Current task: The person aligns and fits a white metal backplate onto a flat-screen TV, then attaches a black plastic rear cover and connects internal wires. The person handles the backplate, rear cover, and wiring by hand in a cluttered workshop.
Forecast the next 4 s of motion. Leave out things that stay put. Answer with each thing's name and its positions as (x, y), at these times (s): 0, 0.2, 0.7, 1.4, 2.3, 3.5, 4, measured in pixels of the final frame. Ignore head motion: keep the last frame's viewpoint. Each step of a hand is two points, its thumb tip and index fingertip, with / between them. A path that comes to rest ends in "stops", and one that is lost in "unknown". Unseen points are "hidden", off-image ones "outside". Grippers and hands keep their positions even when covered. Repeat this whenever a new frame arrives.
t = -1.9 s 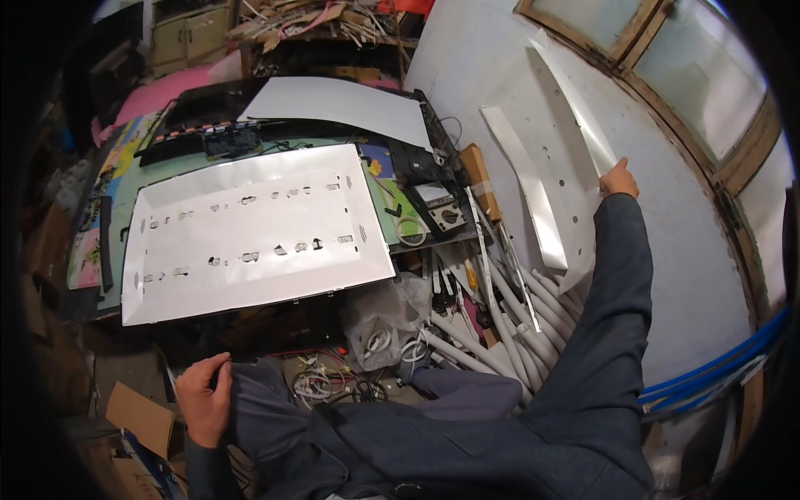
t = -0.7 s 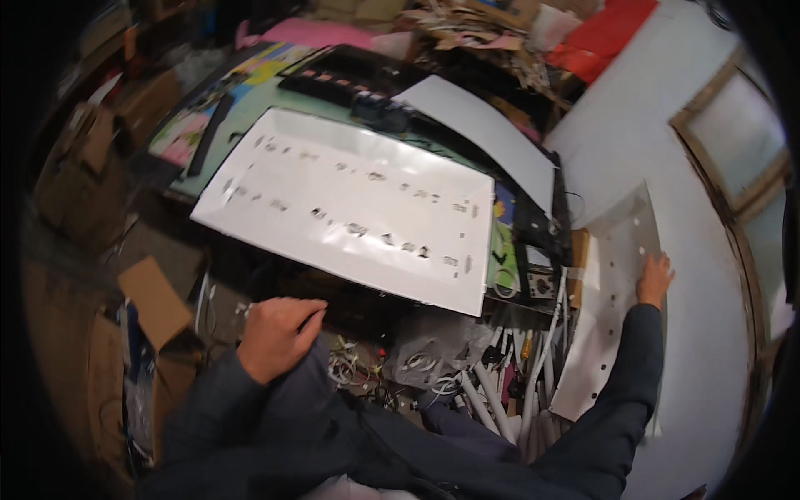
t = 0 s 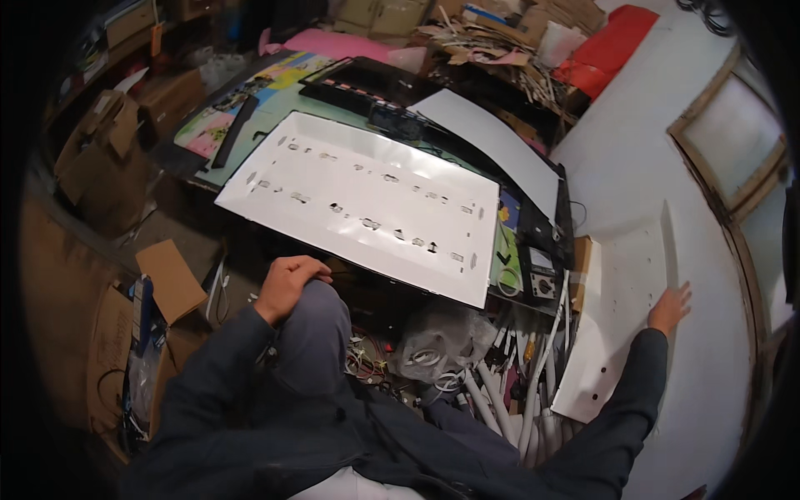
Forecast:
white perforated reflector sheet: (619, 319) (619, 322) (622, 310) (622, 310) (592, 293) (602, 276) (609, 276)
black plastic rear cover: (540, 219) (540, 219) (540, 219) (541, 220) (557, 198) (558, 211) (574, 203)
left hand: (317, 263)/(328, 274) (324, 263)/(335, 284) (348, 294)/(349, 291) (351, 313)/(356, 304) (345, 314)/(352, 306) (342, 311)/(347, 303) (343, 307)/(347, 298)
right hand: (667, 306)/(672, 296) (662, 315)/(665, 305) (623, 295)/(630, 281) (561, 262)/(567, 255) (572, 241)/(569, 240) (574, 239)/(583, 238) (591, 241)/(595, 242)

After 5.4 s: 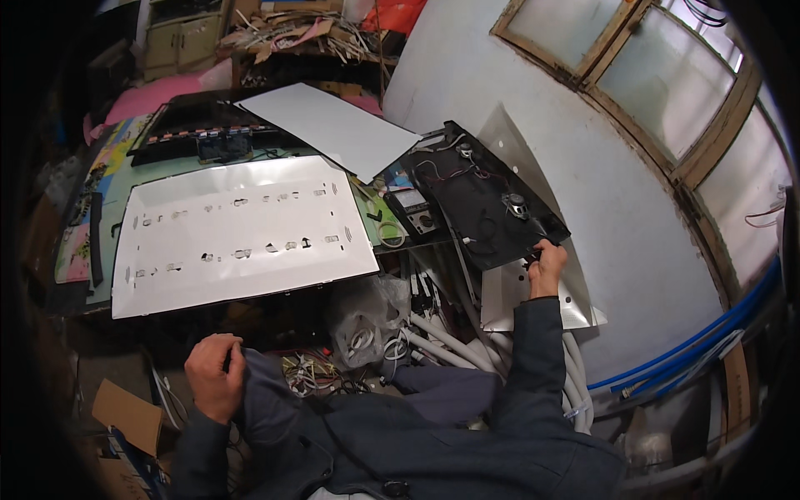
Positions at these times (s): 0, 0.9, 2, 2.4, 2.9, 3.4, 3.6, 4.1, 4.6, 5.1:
black plastic rear cover: (481, 197) (509, 229) (246, 337) (240, 380) (239, 385) (227, 375) (231, 377) (225, 366) (241, 373) (251, 366)
flat-screen TV panel with white inside and black back: (241, 234) (241, 234) (241, 234) (241, 234) (241, 234) (241, 234) (241, 234) (222, 241) (221, 238) (216, 221)
left hand: (235, 349)/(235, 342) (206, 324)/(223, 345) (125, 320)/(146, 306) (144, 418)/(154, 400) (182, 411)/(179, 397) (226, 392)/(214, 381) (230, 392)/(218, 380) (235, 369)/(224, 358) (246, 370)/(238, 370) (243, 370)/(240, 374)
right hand: (536, 243)/(545, 238) (572, 304)/(577, 297) (462, 329)/(440, 306) (451, 329)/(427, 321) (393, 331)/(380, 340) (388, 322)/(381, 317) (371, 303)/(365, 292) (264, 297)/(251, 282) (260, 281)/(258, 279) (254, 247)/(252, 245)

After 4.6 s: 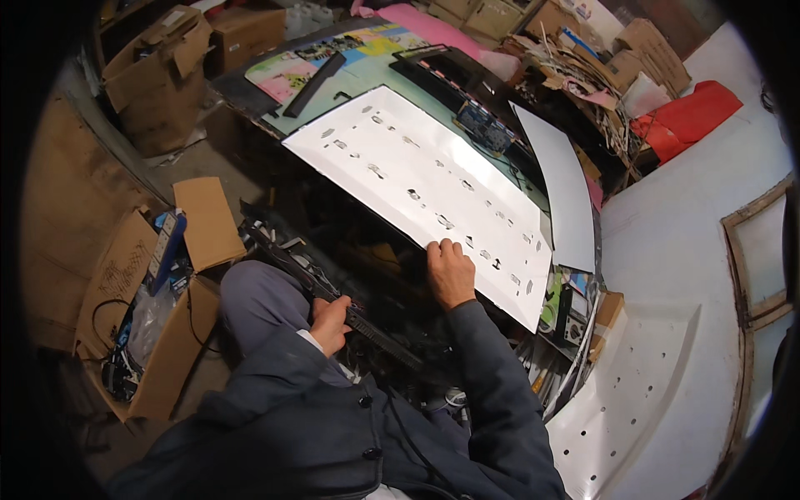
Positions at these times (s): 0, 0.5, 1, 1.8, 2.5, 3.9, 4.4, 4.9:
black plastic rear cover: (344, 297) (358, 302) (357, 305) (368, 302) (409, 336) stops
flat-screen TV panel with white inside and black back: (431, 194) (444, 180) (455, 143) (480, 157) (486, 154) (490, 150) (495, 150) (499, 149)
thin red wire with connector: hidden hidden hidden (510, 200) (510, 200) (516, 199) (524, 193) (552, 186)
left hand: (349, 300)/(341, 292) (347, 298)/(338, 296) (344, 306)/(345, 308) (368, 347)/(369, 332) (523, 326)/(522, 321) (550, 251)/(550, 244) (553, 249)/(553, 242) (577, 208)/(582, 206)
right hand: (436, 257)/(437, 254) (466, 233)/(466, 230) (520, 181)/(534, 177) (557, 129)/(565, 118) (556, 130)/(563, 111) (556, 132)/(562, 110) (561, 136)/(568, 121) (587, 137)/(584, 126)

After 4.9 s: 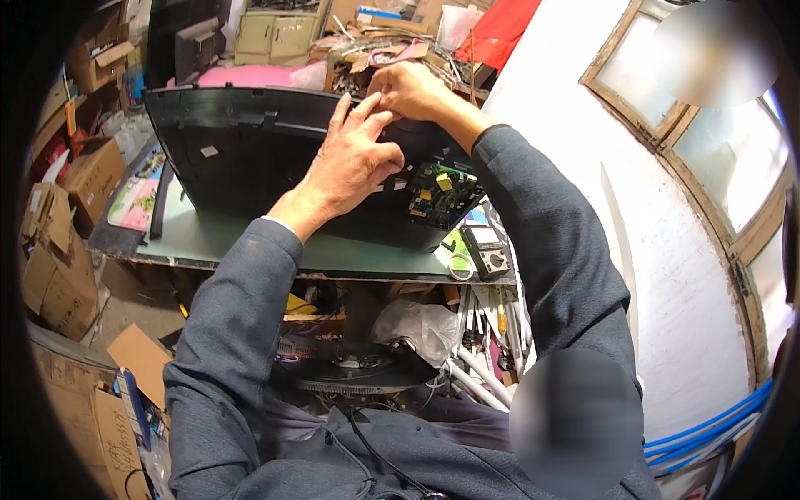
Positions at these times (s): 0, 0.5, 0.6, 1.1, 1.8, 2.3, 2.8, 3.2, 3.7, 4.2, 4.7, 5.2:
flat-screen TV panel with white inside and black back: (312, 162) (342, 169) (343, 170) (350, 177) (358, 170) (344, 171) stops
thin red wire with connector: (368, 164) (389, 143) (389, 141) (383, 142) (414, 166) (424, 174) (426, 170) (424, 168) (422, 165) (423, 167) (424, 157) (422, 157)
left hand: (393, 169)/(396, 163) (390, 144)/(391, 138) (386, 143)/(389, 136) (382, 140)/(387, 131) (404, 146)/(395, 101) (379, 140)/(389, 97) (380, 142)/(388, 100) (378, 144)/(390, 100) stops
right hand: (379, 101)/(373, 93) (404, 88)/(409, 82) (421, 95)/(424, 92) (401, 148)/(408, 140) (457, 185)/(461, 177) (476, 187)/(478, 182) (478, 183)/(481, 178) (475, 178)/(482, 176) (474, 179)/(479, 176) (475, 179)/(479, 174) (476, 176)/(478, 171) (481, 176)/(480, 166)

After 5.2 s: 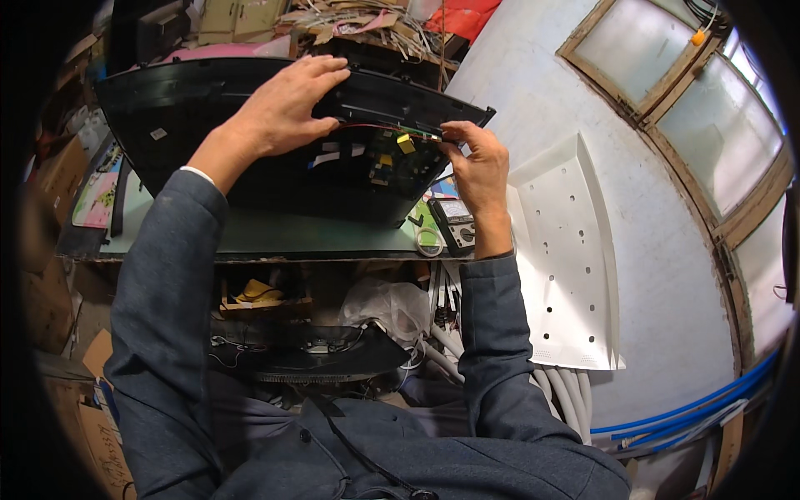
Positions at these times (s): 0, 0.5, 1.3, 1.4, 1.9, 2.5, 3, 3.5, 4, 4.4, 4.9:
flat-screen TV panel with white inside and black back: (290, 144) (291, 144) (290, 144) (288, 146) (293, 146) (287, 144) (253, 139) (285, 145) stops
left hand: (327, 116)/(347, 66) (326, 116)/(347, 66) (327, 116)/(345, 68) (324, 115)/(346, 67) (325, 110)/(346, 67) (321, 108)/(349, 65) (341, 118)/(363, 77) (325, 113)/(351, 70) unknown
right hand: (447, 143)/(445, 133) (447, 141)/(443, 135) (441, 145)/(443, 133) (440, 145)/(444, 133) (454, 201)/(455, 185) (443, 185)/(456, 165) (442, 137)/(467, 96) (438, 155)/(453, 90) (451, 155)/(448, 88) (440, 153)/(449, 88) (434, 142)/(450, 89)

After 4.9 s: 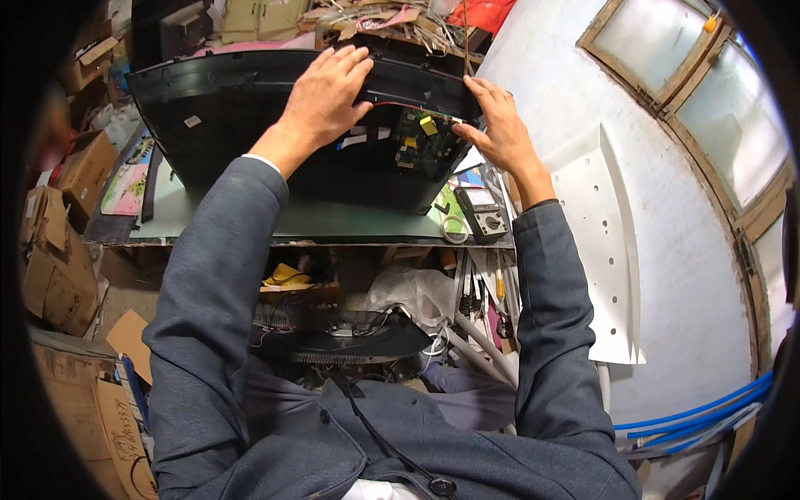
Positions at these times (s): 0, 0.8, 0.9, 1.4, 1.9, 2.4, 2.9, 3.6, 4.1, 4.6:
flat-screen TV panel with white inside and black back: (312, 134) (313, 131) (312, 133) (312, 128) (345, 173) (338, 182) (319, 163) (309, 129) stops
black cable with white plug: hidden hidden hidden hidden (356, 326) (357, 325) (388, 318) (379, 320) (381, 327) (373, 304)

